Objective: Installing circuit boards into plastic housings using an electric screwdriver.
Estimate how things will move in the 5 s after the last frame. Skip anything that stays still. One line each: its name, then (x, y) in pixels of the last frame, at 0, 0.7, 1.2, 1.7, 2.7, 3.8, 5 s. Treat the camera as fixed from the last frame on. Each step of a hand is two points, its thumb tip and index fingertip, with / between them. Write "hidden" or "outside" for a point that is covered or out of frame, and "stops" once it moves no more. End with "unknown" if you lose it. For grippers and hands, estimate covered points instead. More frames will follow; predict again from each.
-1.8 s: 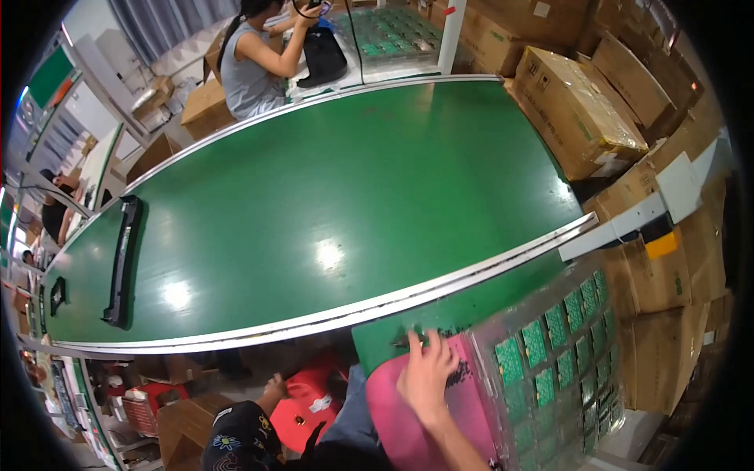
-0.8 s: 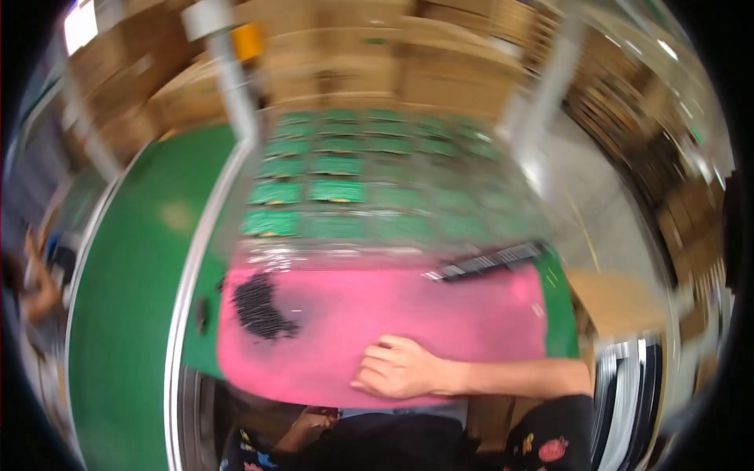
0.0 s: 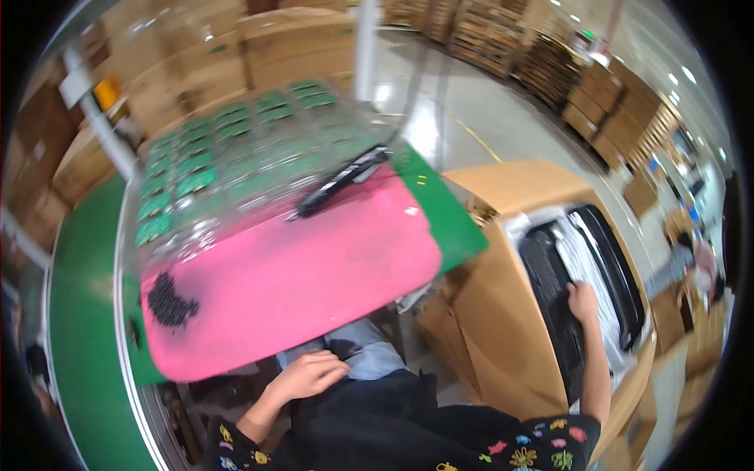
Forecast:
black plastic housing: (554, 300) (432, 235) (316, 271) (313, 266) (314, 275) stops
green circuit board: (197, 180) (197, 180) (197, 180) (195, 178) (284, 237) (304, 267) (305, 266)
black electric screwdriver: (342, 183) (342, 183) (342, 183) (342, 183) (342, 183) (342, 183) (329, 156)
left hand: (342, 371)/(344, 369) (278, 238)/(279, 218) (265, 249)/(256, 251) (257, 240)/(246, 242) (274, 268)/(258, 227) (287, 296)/(280, 260) (194, 289)/(194, 280)
right hand: (573, 284)/(576, 292) (522, 205)/(522, 208) (278, 209)/(267, 193) (219, 191)/(209, 167) (333, 244)/(315, 204) (350, 272)/(331, 239) (313, 138)/(314, 128)

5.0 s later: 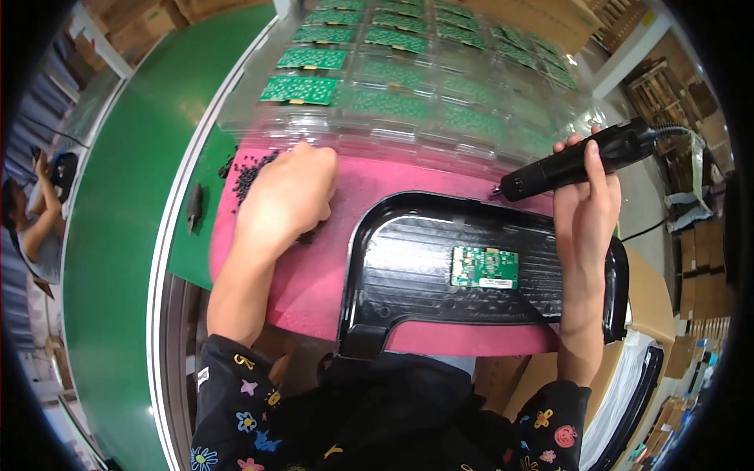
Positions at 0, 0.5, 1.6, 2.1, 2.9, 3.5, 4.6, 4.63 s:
black electric screwdriver: (574, 162) (575, 221) (598, 266) (612, 243) (609, 225) (593, 270) (582, 265) (586, 267)
left hand: (312, 203)/(318, 190) (468, 237)/(475, 222) (455, 266)/(453, 257) (451, 276)/(457, 265) (442, 277)/(445, 271) (458, 277)/(462, 268) (452, 253)/(454, 245) (451, 242)/(451, 235)
right hand: (596, 146)/(589, 127) (627, 212)/(610, 164) (650, 293)/(658, 224) (655, 239)/(625, 215) (615, 221)/(589, 194) (663, 281)/(643, 246) (662, 295)/(630, 227) (661, 300)/(631, 231)

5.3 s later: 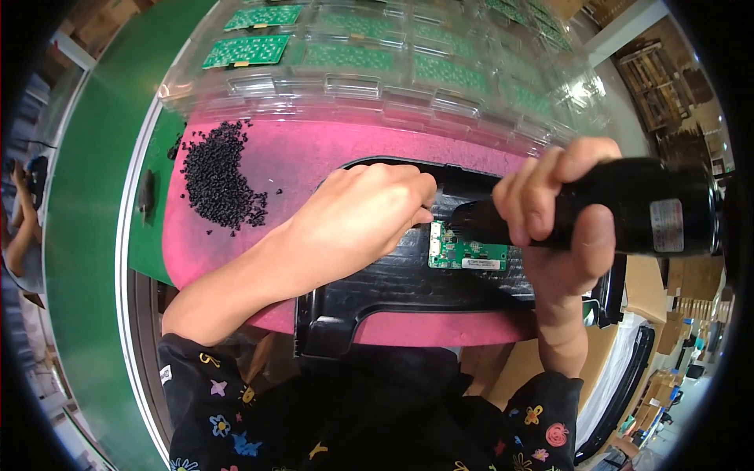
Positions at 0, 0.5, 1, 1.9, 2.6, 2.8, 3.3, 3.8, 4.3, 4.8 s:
black plastic housing: (459, 253) (459, 253) (459, 253) (421, 263) (538, 262) (432, 248) (493, 259) (483, 257) (473, 251) (471, 252)
black electric screwdriver: (595, 210) (587, 172) (594, 239) (573, 236) (520, 219) (602, 270) (663, 270) (635, 242) (629, 267) (625, 252)
left hand: (423, 211)/(414, 200) (423, 215)/(418, 206) (438, 238)/(430, 222) (425, 212)/(412, 207) (401, 244)/(410, 219) (417, 253)/(416, 232) (435, 271)/(418, 137) (397, 162)/(403, 137) (398, 183)/(424, 160) (405, 197)/(429, 156)
right hand: (607, 215)/(564, 163) (561, 171)/(524, 135) (685, 246)/(653, 197) (527, 278)/(530, 237) (510, 293)/(506, 230) (642, 320)/(620, 226) (687, 299)/(648, 224) (656, 262)/(617, 212) (634, 340)/(605, 272) (636, 328)/(611, 265)

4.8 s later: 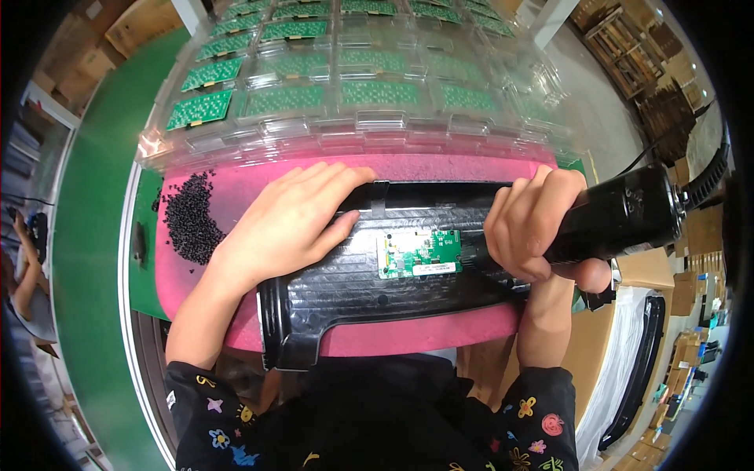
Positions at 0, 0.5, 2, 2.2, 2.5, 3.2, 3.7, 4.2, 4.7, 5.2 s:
black plastic housing: (422, 257) (422, 265) hidden (73, 240) (80, 243) (75, 309) stops
black plastic housing: (641, 371) (641, 371) (634, 365) (634, 365) (658, 351) (471, 290) (448, 264) (444, 261) (433, 270) (433, 270)
green circuit board: (419, 253) (419, 253) hidden hidden hidden (77, 314) stops
green circuit board: hidden hidden hidden hidden hidden (439, 10) (439, 10) (442, 22) (385, 190) (447, 232)
black electric screwdriver: (583, 226) (573, 191) (510, 156) stops
right hand: (595, 307)/(545, 244) (611, 193)/(537, 181) (620, 376)/(626, 377) (625, 374)/(626, 376) (666, 363)/(661, 370) (537, 333)/(536, 328) (488, 75)/(482, 48) (473, 50)/(454, 21) (444, 175)/(421, 159) (500, 247)/(511, 192)

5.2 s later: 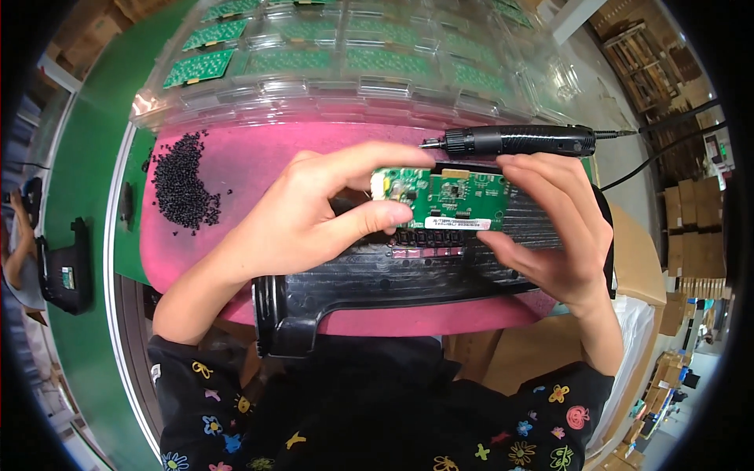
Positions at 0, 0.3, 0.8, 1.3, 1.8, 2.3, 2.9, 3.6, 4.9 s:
green circuit board: (439, 199) (435, 229) (423, 247) (421, 242) (418, 234) stops
black electric screwdriver: (516, 141) (516, 141) (516, 141) (516, 141) (531, 137) (519, 102) (545, 188) (530, 203) (560, 146)
left hand: (403, 214)/(422, 164) (382, 262)/(404, 200) (375, 275)/(394, 220) (374, 270)/(390, 214) (221, 181)/(217, 172) (221, 177)/(220, 173) (364, 204)/(368, 192) (362, 221)/(366, 201) (363, 237)/(371, 222)
right hand: (495, 226)/(511, 167) (477, 256)/(483, 201) (465, 266)/(467, 217) (468, 263)/(471, 198) (582, 150)/(588, 127) (512, 90)/(520, 47) (641, 208)/(612, 124) (626, 211)/(582, 121) (572, 118)/(525, 108)

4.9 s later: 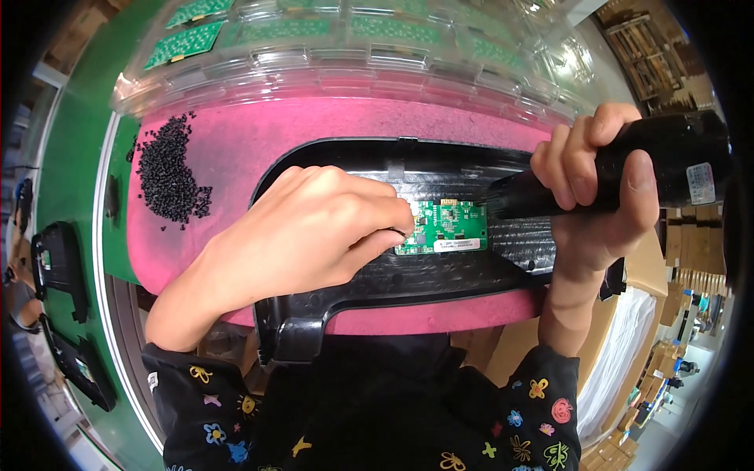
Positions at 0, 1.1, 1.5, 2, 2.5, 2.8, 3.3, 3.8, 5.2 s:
black electric screwdriver: (613, 171) (497, 275) (506, 216) (495, 188) (486, 157) (485, 217) (532, 201) (516, 168) (555, 240)
left hand: (391, 240)/(401, 225) (375, 229)/(382, 214) (377, 191)/(374, 178) (357, 185)/(369, 168) (356, 197)/(372, 169) (362, 219)/(373, 189) (387, 237)/(393, 203) (373, 174)/(369, 166) (385, 237)/(379, 222)
right hand: (645, 165)/(592, 129) (656, 403)/(658, 252) (665, 262)/(583, 145) (582, 167)/(499, 115) (537, 140)/(462, 104) (641, 252)/(567, 164) (709, 230)/(653, 150) (668, 177)/(558, 120) (688, 346)/(675, 232)

